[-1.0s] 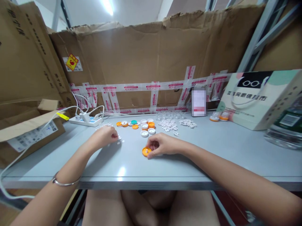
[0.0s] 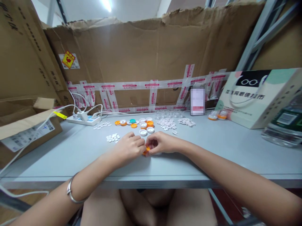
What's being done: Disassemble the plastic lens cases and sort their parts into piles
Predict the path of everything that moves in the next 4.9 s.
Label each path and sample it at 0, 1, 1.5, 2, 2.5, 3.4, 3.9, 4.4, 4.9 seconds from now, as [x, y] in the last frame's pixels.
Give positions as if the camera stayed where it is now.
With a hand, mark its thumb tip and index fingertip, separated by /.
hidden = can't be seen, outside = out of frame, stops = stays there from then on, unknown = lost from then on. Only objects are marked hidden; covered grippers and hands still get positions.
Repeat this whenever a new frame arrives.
orange lens case cap: [147, 151] [145, 150] [145, 150] [144, 150] [145, 146] [117, 122] stops
large white gear: hidden hidden hidden hidden hidden [145, 150] [145, 150] [145, 150] [125, 128]
left hand: [144, 149]/[140, 150] [143, 147]/[144, 150] [142, 142]/[141, 144] [101, 131]/[100, 132] [102, 127]/[102, 126] [111, 121]/[112, 122] [116, 123]/[117, 123] [144, 149]/[146, 146] [123, 133]/[126, 132]
right hand: [147, 156]/[149, 151] [146, 156]/[147, 152] [146, 158]/[144, 151] [146, 159]/[145, 149] [146, 154]/[144, 145] [145, 139]/[144, 137] [146, 143]/[145, 140] [150, 129]/[150, 133] [207, 106]/[205, 104]

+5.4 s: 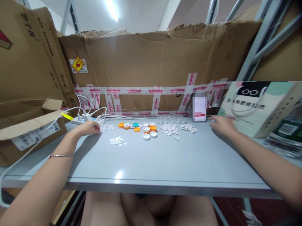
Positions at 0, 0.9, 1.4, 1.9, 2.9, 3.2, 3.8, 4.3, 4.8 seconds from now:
orange lens case cap: [210, 133] [199, 145] hidden hidden hidden hidden hidden hidden hidden
clear lens case cup: [213, 126] [205, 136] [159, 146] [158, 150] [156, 149] [156, 149] [156, 150] [155, 150] [190, 112]
round white lens case lid: [210, 131] [200, 142] [158, 152] [155, 155] [154, 155] stops
white lens holder stem: hidden hidden [158, 147] [156, 150] [154, 150] [155, 150] [154, 152] stops
left hand: [100, 132]/[99, 132] [118, 121]/[117, 121] [165, 160]/[154, 154] [156, 158]/[153, 157] [156, 158]/[152, 157] [156, 158]/[151, 158] stops
right hand: [212, 123]/[207, 121] [198, 139]/[198, 137] [155, 149]/[155, 144] [156, 157]/[150, 148] [154, 157]/[150, 142] [154, 158]/[150, 142] [153, 162]/[151, 139] [153, 153]/[152, 140] [189, 109]/[190, 108]

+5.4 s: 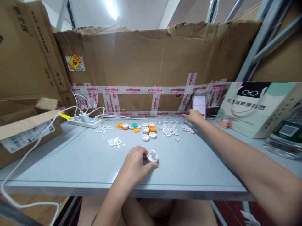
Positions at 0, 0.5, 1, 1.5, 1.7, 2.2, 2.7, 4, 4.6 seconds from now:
white lens holder stem: [153, 153] [152, 154] [155, 140] [151, 146] [151, 146] [155, 150] [155, 150] [150, 147] [149, 148]
left hand: [155, 163]/[150, 160] [154, 162]/[151, 161] [154, 162]/[154, 156] [150, 149]/[155, 144] [149, 149]/[152, 144] [153, 152]/[159, 148] [153, 152]/[158, 149] [149, 151]/[150, 144] [147, 149]/[149, 142]
right hand: [182, 114]/[184, 114] [152, 159]/[150, 158] [153, 143]/[151, 141] [152, 149]/[154, 148] [152, 147]/[148, 146] [153, 148]/[147, 152] [154, 149]/[149, 154] [169, 125]/[167, 127] [161, 133]/[161, 136]

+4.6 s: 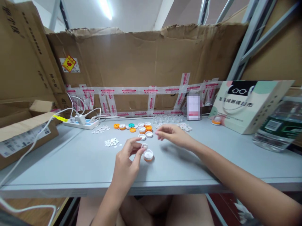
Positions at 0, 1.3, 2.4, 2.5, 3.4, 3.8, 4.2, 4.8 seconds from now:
white lens holder stem: [144, 146] [146, 148] [146, 147] [145, 147] [140, 143] [142, 145] [144, 148] [183, 125]
left hand: [142, 147]/[143, 140] [144, 150]/[149, 145] [145, 150]/[148, 145] [144, 150]/[148, 145] [140, 148]/[142, 142] [142, 149]/[143, 143] [145, 151]/[148, 146] [145, 151]/[146, 145]
right hand: [156, 132]/[156, 135] [147, 149]/[142, 152] [146, 144]/[147, 147] [145, 143]/[148, 147] [167, 127]/[168, 128] [169, 125]/[170, 127] [145, 150]/[145, 149] [184, 124]/[183, 126]

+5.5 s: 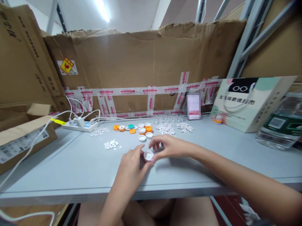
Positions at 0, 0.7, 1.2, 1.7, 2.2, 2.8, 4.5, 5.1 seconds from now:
round white lens case lid: [148, 156] [151, 130] [149, 133] stops
small white gear: hidden hidden hidden [149, 159] [148, 157] [148, 157] [117, 144] hidden
left hand: [150, 163]/[147, 147] [147, 161]/[146, 150] [148, 162]/[147, 151] [149, 162]/[150, 155] [148, 159]/[149, 161] [144, 158]/[147, 163] [120, 142]/[122, 143] [145, 159]/[149, 161]
right hand: [151, 159]/[150, 150] [150, 133]/[150, 128] [148, 133]/[150, 128] [150, 163]/[149, 159] [147, 162]/[150, 160] [148, 159]/[151, 162] [149, 157]/[151, 161] [149, 164]/[144, 156]

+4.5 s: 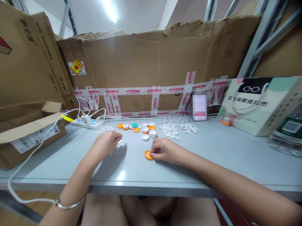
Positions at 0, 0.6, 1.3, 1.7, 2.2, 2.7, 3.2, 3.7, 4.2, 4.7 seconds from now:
left hand: [124, 139]/[126, 140] [147, 156]/[151, 158] [146, 154]/[146, 157] [121, 142]/[123, 145] [123, 140]/[125, 143] [145, 151]/[145, 151] [146, 151]/[144, 155] [145, 152]/[145, 155] [114, 135]/[115, 137] [105, 136]/[103, 140]
right hand: [152, 155]/[153, 158] [151, 161]/[147, 153] [149, 159]/[148, 148] [148, 161]/[146, 149] [147, 160]/[144, 150] [148, 159]/[145, 151] [151, 157]/[147, 153] [151, 157]/[147, 153] [149, 159]/[147, 153] [149, 159]/[147, 151]

